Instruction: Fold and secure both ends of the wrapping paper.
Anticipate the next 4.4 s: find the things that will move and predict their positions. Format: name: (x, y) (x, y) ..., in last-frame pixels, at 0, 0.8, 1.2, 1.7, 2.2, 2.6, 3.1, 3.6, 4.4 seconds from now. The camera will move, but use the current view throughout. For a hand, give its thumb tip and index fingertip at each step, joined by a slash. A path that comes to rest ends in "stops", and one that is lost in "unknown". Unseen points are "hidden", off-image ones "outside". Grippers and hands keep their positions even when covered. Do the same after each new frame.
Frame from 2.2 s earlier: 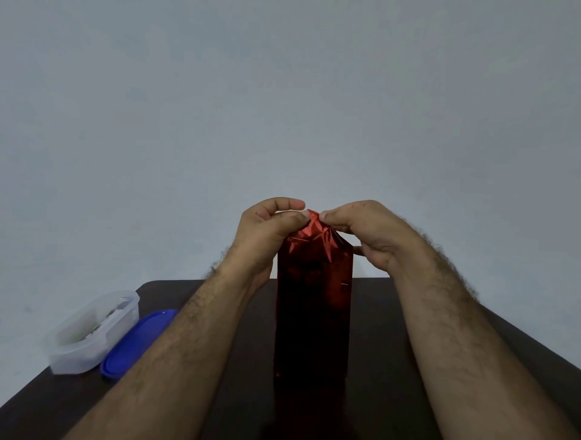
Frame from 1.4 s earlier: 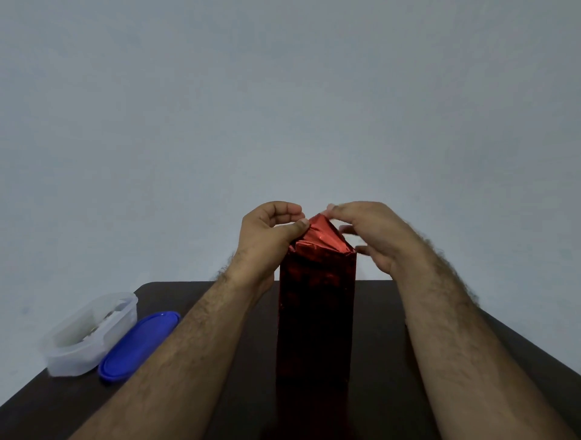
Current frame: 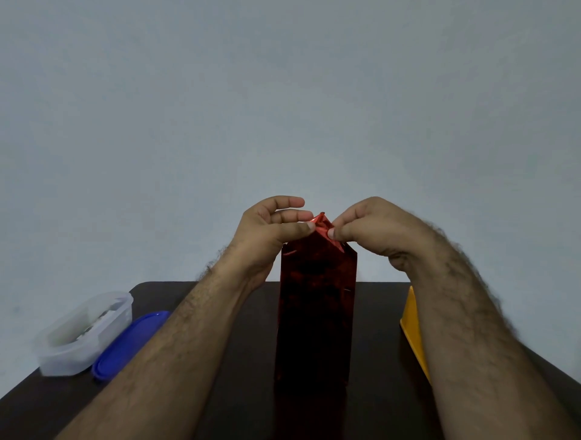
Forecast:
box wrapped in red foil paper: (316, 307) (315, 310) (314, 311) (311, 310) (312, 309) (312, 309) (312, 312) (314, 316) (312, 319)
left hand: (309, 232)/(303, 207) (304, 231)/(311, 236) (305, 247)/(301, 233) (315, 242)/(318, 244) (318, 245)/(323, 247) (315, 244)/(318, 245) (302, 236)/(318, 245) (314, 255)/(317, 248) (310, 252)/(302, 245)
right hand: (331, 233)/(331, 234) (322, 240)/(331, 224) (322, 254)/(316, 244) (321, 238)/(315, 236) (323, 221)/(327, 225) (345, 195)/(347, 194) (321, 243)/(325, 253) (321, 256)/(312, 256) (462, 320)/(469, 333)

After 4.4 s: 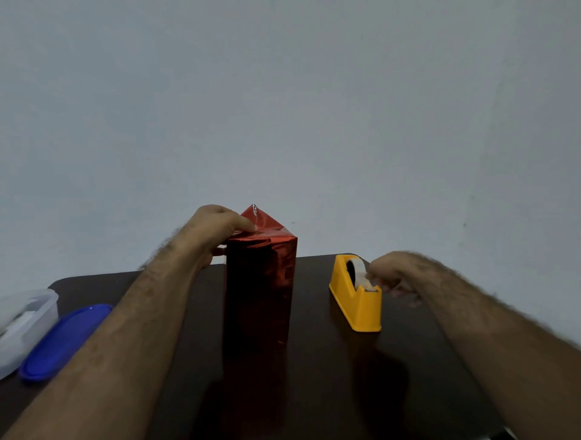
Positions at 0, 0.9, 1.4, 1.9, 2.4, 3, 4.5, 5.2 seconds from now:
strip of clear tape: hidden hidden hidden (373, 299) (373, 298) (352, 272) (275, 231) (276, 232)
left hand: (255, 230)/(246, 225) (254, 228)/(239, 222) (255, 229)/(239, 221) (254, 229)/(238, 221) (254, 229)/(240, 220) (255, 228)/(240, 219) (256, 229)/(240, 218) (258, 229)/(238, 214)
right hand: (372, 276)/(377, 285) (372, 292)/(368, 290) (376, 303)/(373, 295) (365, 303)/(378, 305) (365, 303)/(379, 303) (348, 267)/(355, 275) (281, 231)/(285, 229) (278, 233)/(312, 229)

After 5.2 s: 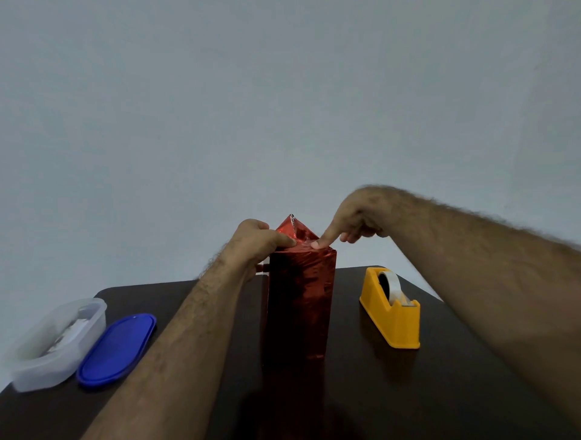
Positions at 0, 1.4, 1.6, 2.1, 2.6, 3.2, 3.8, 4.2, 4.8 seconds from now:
box wrapped in red foil paper: (299, 298) (297, 298) (296, 296) (299, 297) (296, 298) (298, 297) (312, 293) stops
left hand: (295, 242)/(273, 228) (292, 242)/(278, 239) (288, 231)/(276, 236) (322, 229)/(288, 196) (314, 240)/(289, 202) (296, 224)/(287, 200) (397, 289)/(396, 300) (399, 297)/(398, 299) (408, 293)/(408, 291)
right hand: (314, 246)/(347, 242) (325, 237)/(315, 249) (341, 237)/(329, 252) (341, 260)/(344, 238) (335, 246)/(326, 239) (354, 252)/(346, 242) (382, 326)/(401, 316) (390, 325)/(402, 318) (387, 325)/(402, 316)

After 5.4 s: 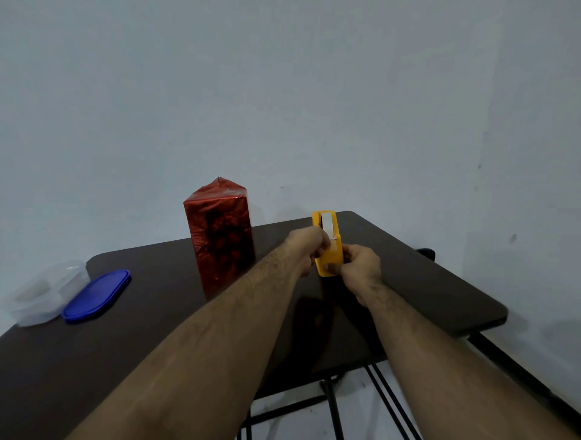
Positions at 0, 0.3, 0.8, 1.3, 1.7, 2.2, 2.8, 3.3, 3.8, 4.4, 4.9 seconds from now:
strip of clear tape: hidden hidden hidden hidden (317, 238) (237, 176) (184, 180) (198, 193) (204, 195) (200, 201) (196, 199)
left hand: (325, 249)/(325, 245) (326, 250)/(325, 245) (321, 248)/(324, 246) (333, 277)/(326, 270) (312, 240)/(310, 239) (225, 176)/(229, 176) (172, 175)/(177, 174) (188, 190)/(192, 192) (193, 195)/(195, 197) (194, 197)/(186, 196) (188, 206)/(168, 196)
right hand: (326, 264)/(334, 250) (325, 265)/(333, 251) (324, 266)/(336, 250) (328, 266)/(332, 256) (322, 267)/(339, 249) (256, 183)/(260, 184) (210, 196)/(223, 192) (208, 196)/(221, 195) (206, 196)/(223, 195) (202, 186)/(217, 193) (201, 195)/(221, 195)

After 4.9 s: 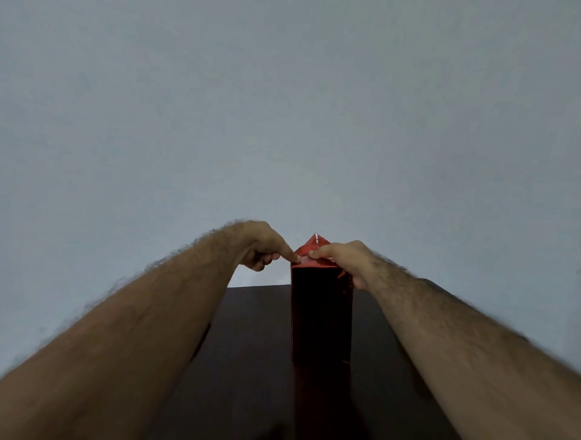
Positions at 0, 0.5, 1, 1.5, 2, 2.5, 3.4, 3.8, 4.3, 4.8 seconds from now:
box wrapped in red foil paper: (321, 305) (321, 305) (321, 306) (326, 307) (322, 305) (331, 319) (329, 319) (331, 322) (334, 317) (336, 325)
left hand: (294, 266)/(278, 254) (294, 267)/(281, 257) (298, 252)/(294, 252) (312, 254)/(328, 253) (316, 255)/(312, 248) (314, 248)/(305, 253) (320, 254)/(310, 262) (316, 255)/(318, 261) (320, 257)/(325, 262) (322, 265)/(325, 261)
right hand: (309, 257)/(322, 258) (309, 255)/(323, 259) (332, 240)/(326, 250) (337, 251)/(338, 243) (328, 246)/(333, 242) (297, 264)/(324, 249) (330, 247)/(330, 248) (332, 245)/(334, 247) (337, 248)/(337, 253) (343, 261)/(345, 262)

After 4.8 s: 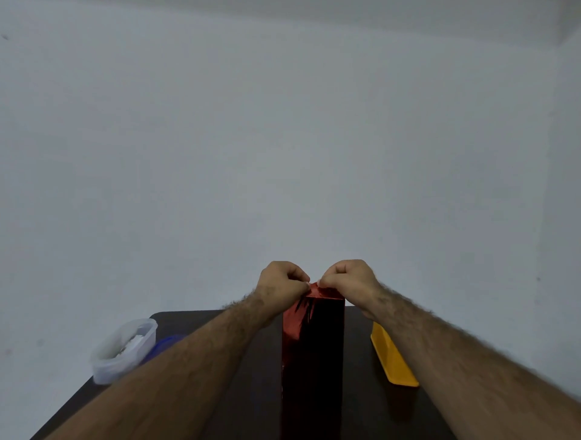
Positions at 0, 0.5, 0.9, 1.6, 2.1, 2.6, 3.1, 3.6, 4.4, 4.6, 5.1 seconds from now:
box wrapped in red foil paper: (313, 345) (316, 348) (315, 349) (323, 350) (325, 351) (326, 348) stops
left hand: (304, 289)/(307, 286) (303, 281)/(302, 281) (305, 281)/(304, 281) (319, 294)/(326, 288) (325, 293)/(323, 289) (332, 289)/(328, 285) (339, 289)/(336, 284) stops
right hand: (322, 285)/(324, 287) (326, 284)/(330, 284) (316, 294)/(326, 289) (333, 296)/(333, 290) (345, 273)/(346, 286) (409, 324)/(408, 334) (408, 341)/(417, 331) (405, 334)/(412, 330) (402, 338)/(411, 343) (401, 352)/(409, 351) (400, 351)/(416, 357)

